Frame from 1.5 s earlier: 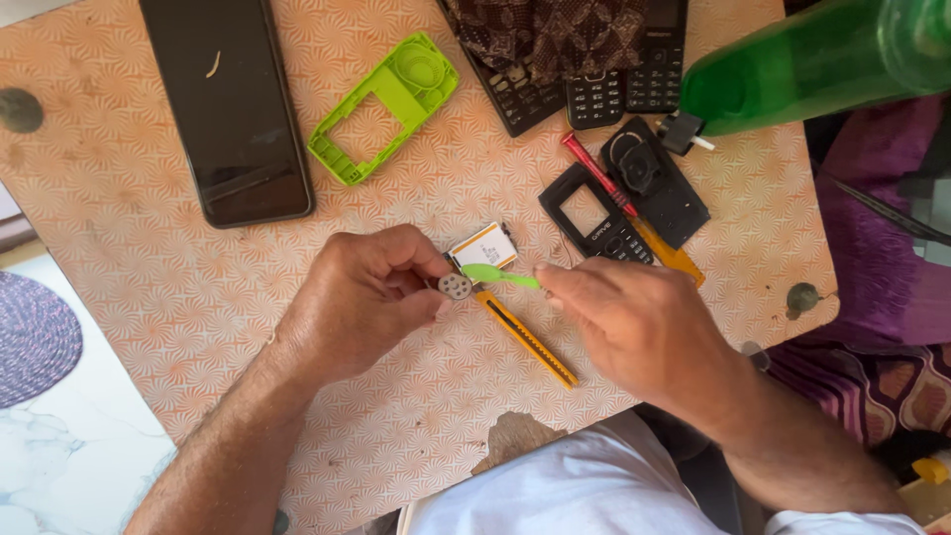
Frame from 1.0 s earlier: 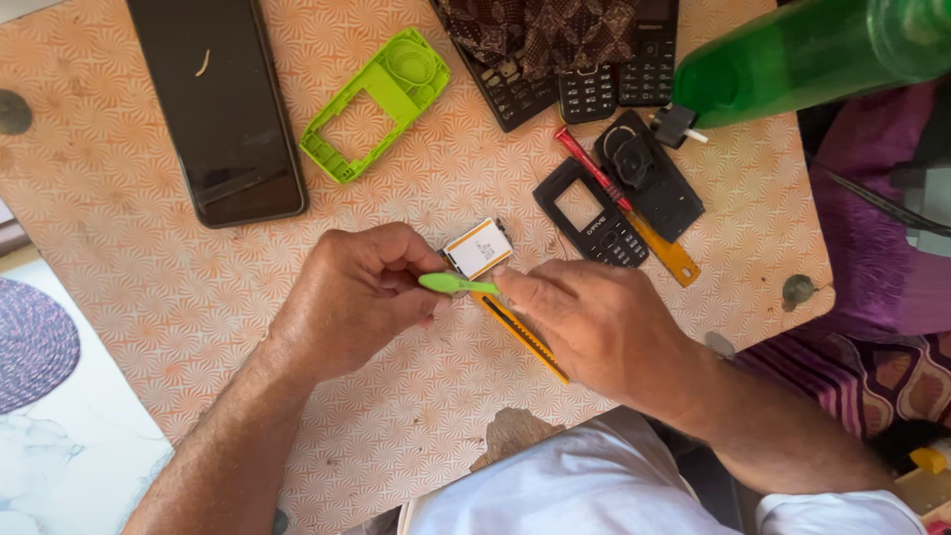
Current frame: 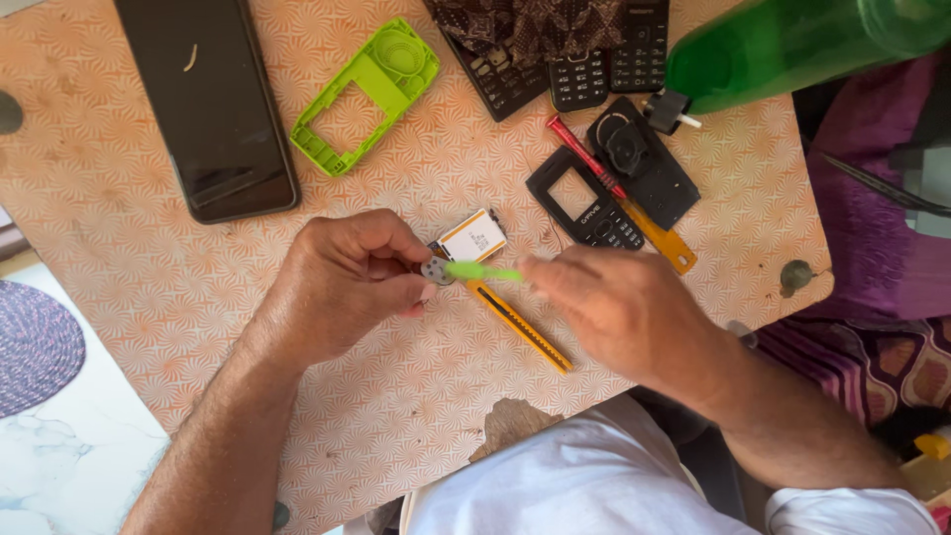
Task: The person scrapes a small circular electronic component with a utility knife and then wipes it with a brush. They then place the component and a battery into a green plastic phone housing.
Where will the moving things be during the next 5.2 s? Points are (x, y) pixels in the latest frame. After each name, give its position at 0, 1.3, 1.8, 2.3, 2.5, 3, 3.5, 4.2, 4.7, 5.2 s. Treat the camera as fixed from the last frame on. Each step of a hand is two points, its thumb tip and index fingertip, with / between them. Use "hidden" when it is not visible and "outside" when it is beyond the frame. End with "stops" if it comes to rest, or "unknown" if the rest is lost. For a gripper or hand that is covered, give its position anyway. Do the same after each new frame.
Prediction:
green toothbrush: (513, 275) (623, 226) (631, 238) stops
yellow utility knife: (519, 324) (519, 324) (519, 324) (531, 311) (520, 312) (505, 308) (504, 306) (508, 312) (521, 292) (511, 292)
small round speaker: (437, 270) (439, 275) (441, 274) (441, 277) (441, 278) (438, 277) (439, 276) (442, 275) (452, 264) (445, 253)
left hand: (431, 289)/(429, 270) (428, 290)/(429, 270) (432, 293)/(433, 268) (430, 293)/(435, 269) (430, 293)/(438, 269) (427, 290)/(430, 273) (428, 291)/(431, 274) (428, 290)/(434, 274) (446, 260)/(448, 253) (461, 272)/(446, 273)
right hand: (539, 292)/(522, 264) (619, 247)/(633, 215) (524, 335)/(537, 301) (540, 324)/(549, 310) (530, 329)/(529, 298) (524, 326)/(519, 299) (522, 323)/(520, 299) (527, 329)/(524, 307) (544, 314)/(532, 288) (534, 314)/(530, 289)

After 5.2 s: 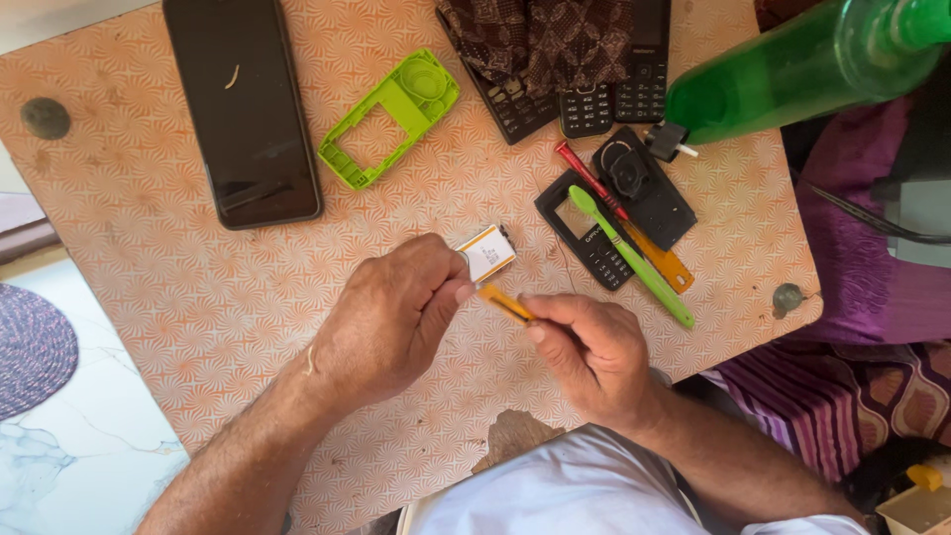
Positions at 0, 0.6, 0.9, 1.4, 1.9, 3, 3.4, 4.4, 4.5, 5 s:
yellow utility knife: (516, 308) (534, 293) (518, 285) (449, 248) (451, 232) (499, 321) (493, 317) (492, 312) stops
small round speaker: (454, 269) (446, 257) (442, 262) (441, 264) (440, 264) (430, 286) stops
left hand: (469, 287)/(455, 288) (430, 280)/(433, 241) (412, 271)/(419, 229) (423, 288)/(394, 264) (422, 287)/(397, 257) (424, 288)/(436, 269) (422, 289)/(434, 276) stops
right hand: (536, 330)/(533, 306) (547, 316)/(550, 286) (507, 302)/(516, 267) (446, 278)/(458, 239) (445, 266)/(454, 240) (517, 337)/(517, 318) (511, 333)/(514, 316) stops

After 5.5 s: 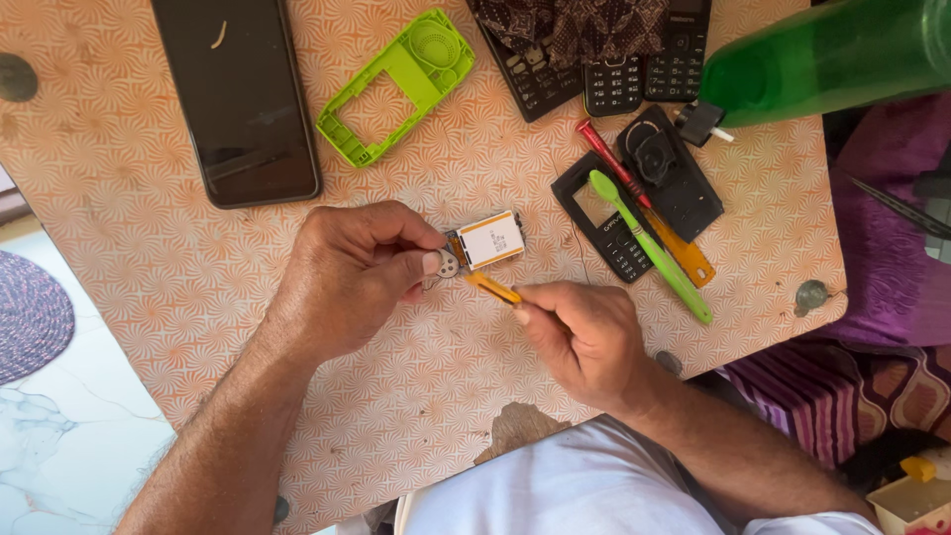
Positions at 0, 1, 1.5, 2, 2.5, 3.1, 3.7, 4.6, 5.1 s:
yellow utility knife: (502, 291) (508, 285) (505, 286) (503, 296) (506, 346) (555, 342) (510, 504) stops
small round speaker: (444, 263) (452, 264) (458, 273) (454, 268) (453, 272) (440, 301) (419, 315) (385, 338) (385, 338)
left hand: (434, 258)/(442, 252) (441, 275)/(452, 256) (444, 283)/(451, 257) (435, 263)/(453, 257) (434, 269)/(448, 262) (428, 282)/(440, 268) (424, 264)/(408, 238) (309, 203)/(300, 202) (288, 181)/(258, 139)
right hand: (518, 309)/(522, 296) (523, 303)/(528, 290) (521, 301)/(525, 291) (517, 312)/(524, 295) (520, 354)/(524, 336) (572, 345)/(572, 315) (356, 415)/(315, 323) (549, 462)/(576, 455) (551, 332)/(542, 321)

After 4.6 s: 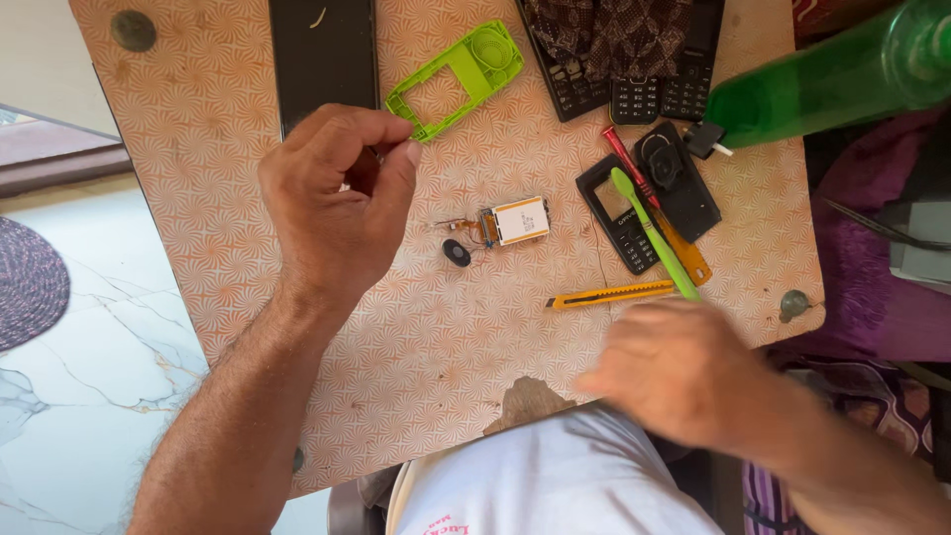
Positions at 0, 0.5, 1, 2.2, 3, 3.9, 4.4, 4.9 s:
small round speaker: (456, 253) (456, 253) (456, 253) (456, 253) (472, 199) (478, 181) (476, 179) (477, 203)
white battery with attached circuit: (520, 220) (520, 220) (520, 220) (520, 220) (539, 207) (545, 216) (542, 222) (516, 270)
green plastic phone housing: (455, 82) (455, 82) (433, 81) (422, 211) (450, 259) (474, 268) (484, 264) (479, 259)
left hand: (405, 138)/(402, 133) (382, 126)/(368, 87) (375, 114)/(341, 49) (444, 167)/(463, 162) (435, 206)/(437, 195) (458, 213)/(441, 199) (446, 213)/(436, 206) (441, 207)/(436, 194)
right hand: (578, 392)/(603, 384) (587, 270)/(581, 259) (510, 63)/(428, 22) (514, 199)/(499, 172) (544, 234)/(546, 186) (536, 237)/(553, 190) (531, 243)/(551, 200) (508, 297)/(524, 249)

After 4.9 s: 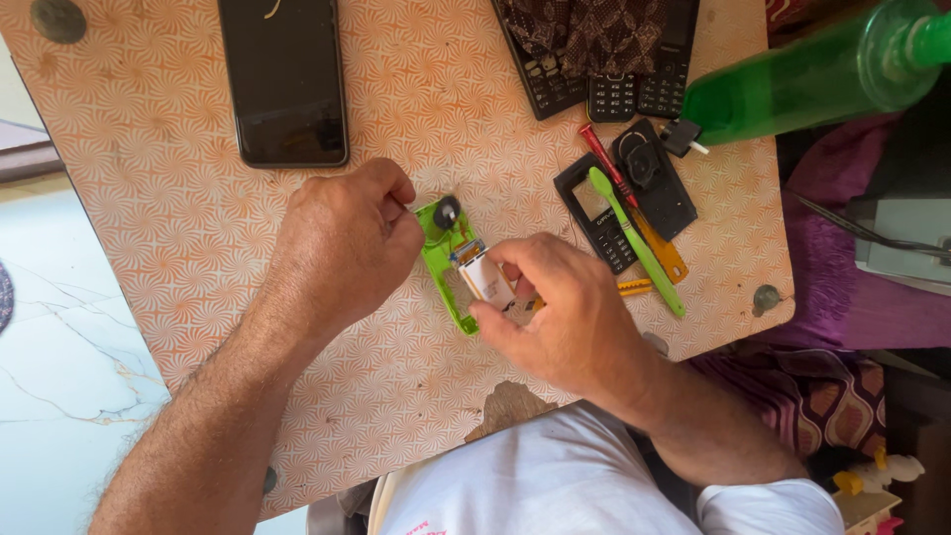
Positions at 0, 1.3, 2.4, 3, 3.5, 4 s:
white battery with attached circuit: (487, 281) (467, 291) stops
left hand: (407, 216)/(401, 202) (410, 219)/(406, 191) (413, 232)/(411, 202) stops
right hand: (480, 310)/(496, 261) (483, 212)/(472, 177) (457, 222)/(453, 191) (469, 221)/(464, 206) (458, 215)/(451, 213) (455, 216)/(446, 207)

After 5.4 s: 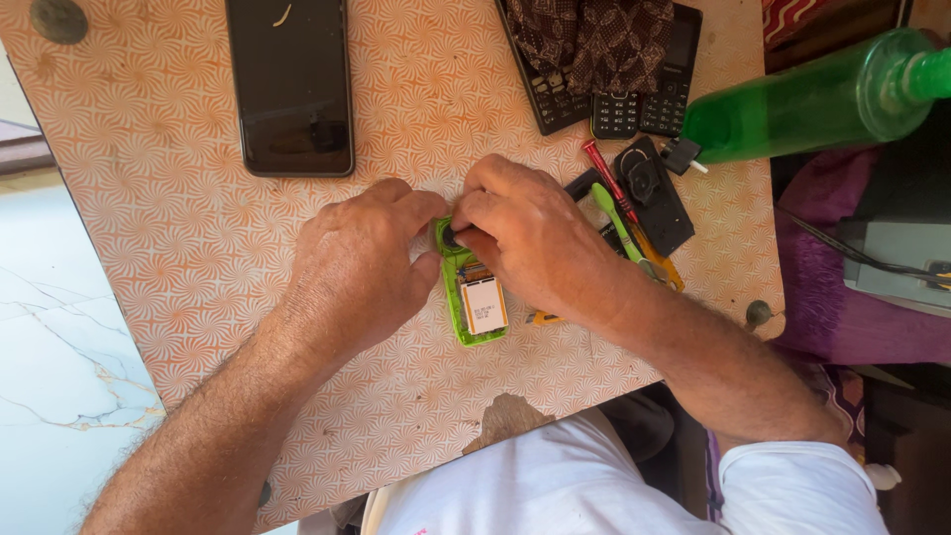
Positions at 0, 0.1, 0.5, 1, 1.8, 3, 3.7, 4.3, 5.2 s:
white battery with attached circuit: (483, 306) (483, 306) (483, 306) (482, 313) (487, 314) (492, 311) (517, 272) (507, 274) (491, 310)
green plastic phone housing: (467, 279) (469, 280) (472, 280) (467, 280) (468, 280) (468, 277) (475, 258) (464, 271) (467, 275)
left hand: (428, 257)/(438, 217) (435, 258)/(434, 214) (443, 278)/(429, 233) (444, 234)/(454, 235) (431, 236)/(448, 239) (433, 253)/(461, 237) (438, 239)/(466, 221) (430, 239)/(456, 225) (431, 238)/(449, 209)
right hand: (461, 242)/(464, 227) (470, 230)/(469, 217) (477, 223)/(471, 207) (479, 220)/(476, 205) (471, 251)/(470, 237) (475, 268)/(482, 238) (460, 253)/(477, 218) (459, 254)/(465, 231) (488, 225)/(491, 213)

